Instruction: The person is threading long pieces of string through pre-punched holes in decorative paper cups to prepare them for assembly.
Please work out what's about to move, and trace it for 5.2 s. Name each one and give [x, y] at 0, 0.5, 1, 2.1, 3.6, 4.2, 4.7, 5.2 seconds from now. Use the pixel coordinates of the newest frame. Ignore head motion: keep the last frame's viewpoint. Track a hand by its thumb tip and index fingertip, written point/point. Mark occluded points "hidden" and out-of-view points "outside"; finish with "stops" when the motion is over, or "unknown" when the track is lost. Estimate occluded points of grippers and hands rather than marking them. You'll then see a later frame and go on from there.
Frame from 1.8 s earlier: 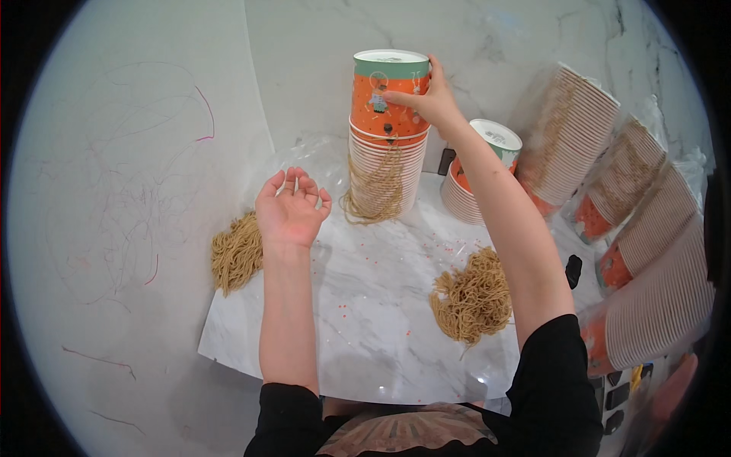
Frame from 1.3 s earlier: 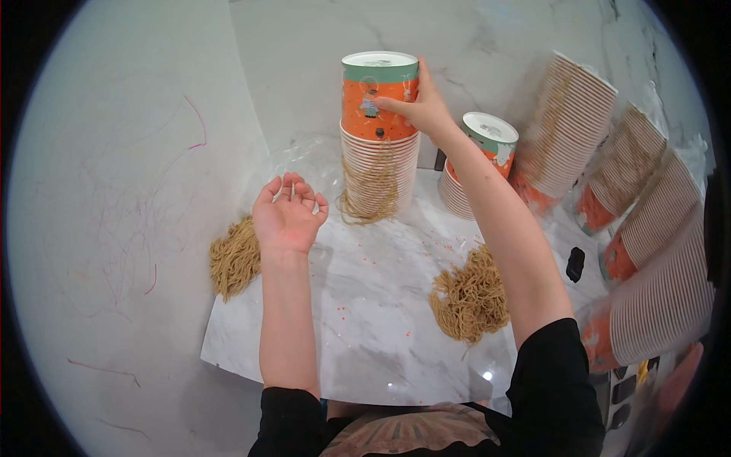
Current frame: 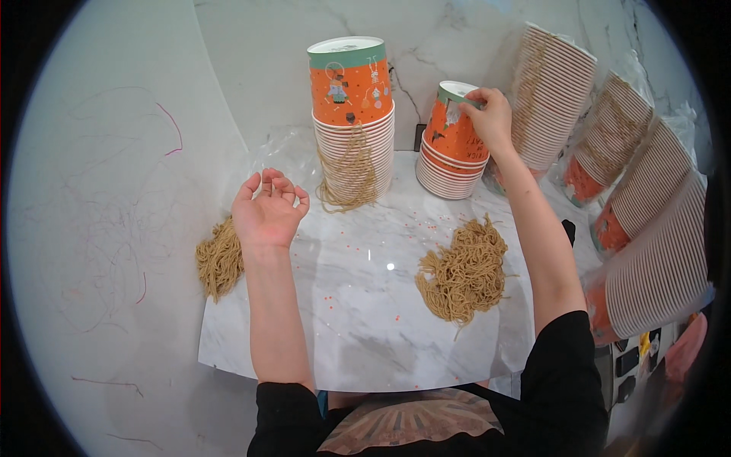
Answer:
orange Halloween paper cup: [458, 121] [474, 87] [428, 104] [397, 232] [385, 208] stops
piece of tan string: hidden hidden hidden [466, 229] [435, 237] [405, 290] [397, 283] [396, 283]
left hand: [259, 176]/[265, 175] [268, 175]/[275, 174] [357, 163]/[367, 152] [389, 266]/[364, 242] [397, 280]/[407, 280] [395, 280]/[402, 277] [374, 264]/[386, 272] [378, 269]/[391, 279]
right hand: [461, 105]/[469, 97] [483, 68]/[491, 60] [487, 112]/[493, 104] [476, 236]/[478, 228] [495, 176]/[496, 172] [458, 242]/[448, 203] [400, 270]/[396, 258] [400, 266]/[397, 261]

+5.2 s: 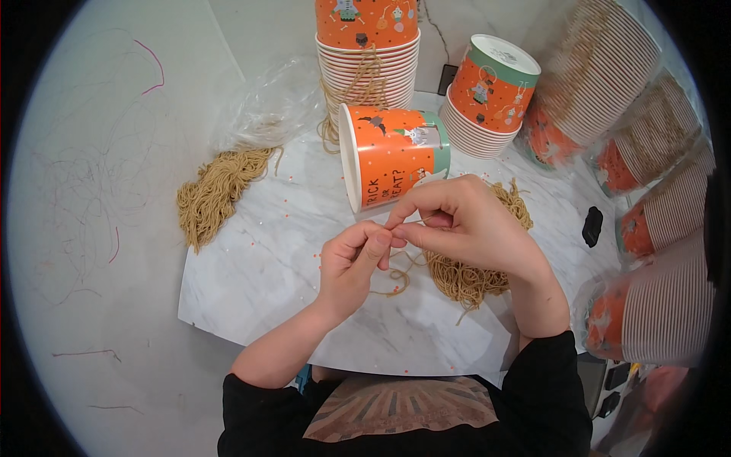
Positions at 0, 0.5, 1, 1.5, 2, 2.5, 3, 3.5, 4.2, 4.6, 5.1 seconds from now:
orange Halloween paper cup: [394, 154] [394, 154] [394, 154] [391, 184] [389, 191] [386, 191] [385, 191] [385, 191] [384, 192] [385, 202] [442, 234]
piece of tan string: [400, 254] [401, 252] [405, 248] [411, 248] [409, 261] [406, 260] [405, 260] [405, 261] [406, 263] [397, 215] [405, 197]
left hand: [379, 232]/[394, 245] [380, 239]/[393, 237] [345, 204]/[350, 199] [351, 206]/[367, 188] [390, 237]/[374, 187] [381, 228]/[361, 182] unknown
right hand: [408, 233]/[405, 226] [406, 228]/[410, 223] [404, 216]/[407, 207] [435, 188]/[438, 179] [419, 213]/[420, 204] [416, 215]/[418, 205] [411, 217]/[413, 208] [411, 218]/[411, 209] [407, 219]/[407, 210] [422, 215]/[420, 206] [427, 199]/[419, 193]

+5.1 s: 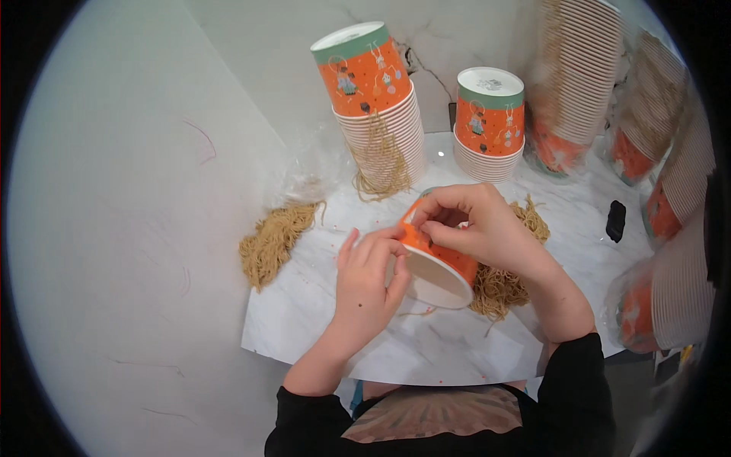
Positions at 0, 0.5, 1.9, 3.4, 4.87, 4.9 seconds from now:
orange Halloween paper cup: [440, 254] [470, 289] [463, 284] [468, 272] stops
piece of tan string: [415, 230] [416, 235] [435, 231] [420, 220] [407, 216] [406, 216]
left hand: [400, 260]/[400, 253] [409, 234]/[401, 230] [414, 228]/[418, 229] [428, 230]/[425, 207] [426, 220]/[427, 222] [426, 221]/[427, 221]
right hand: [429, 229]/[424, 225] [434, 244]/[433, 234] [460, 236]/[454, 230] [456, 227]/[448, 215] [444, 239]/[455, 227] [445, 238]/[455, 227]

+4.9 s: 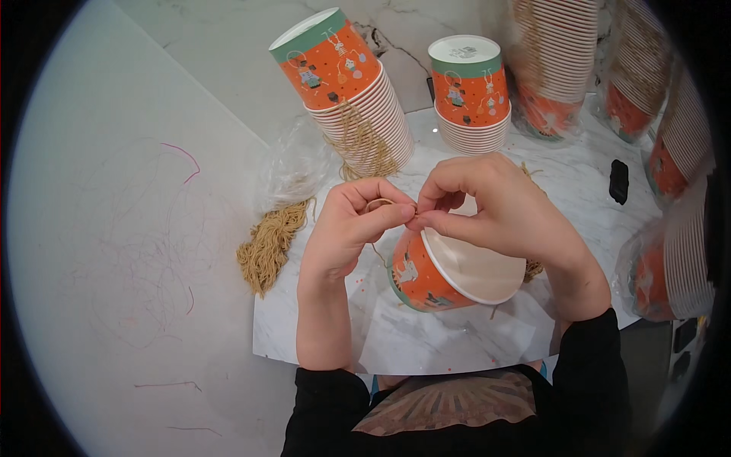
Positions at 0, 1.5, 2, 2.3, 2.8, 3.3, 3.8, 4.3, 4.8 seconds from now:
orange Halloween paper cup: [455, 258] [443, 250] [446, 232] [457, 237] [458, 237] [448, 231] [449, 228] [445, 230] [439, 224]
piece of tan string: [383, 206] [401, 193] [402, 177] [405, 178] [404, 176] [404, 173] [399, 175] [412, 173] [397, 218]
left hand: [405, 207]/[407, 208] [406, 195]/[408, 182] [401, 177]/[395, 167] [401, 180]/[393, 170] [402, 180]/[395, 169] [399, 179]/[395, 169] [393, 177]/[385, 167] [402, 173]/[397, 168] [407, 175]/[408, 176]
right hand: [425, 224]/[436, 210] [422, 201]/[427, 190] [428, 188]/[432, 175] [428, 187]/[431, 170] [419, 178]/[419, 168] [414, 170]/[416, 165] [419, 184]/[417, 169] [420, 168]/[422, 168] [419, 169]/[420, 171]

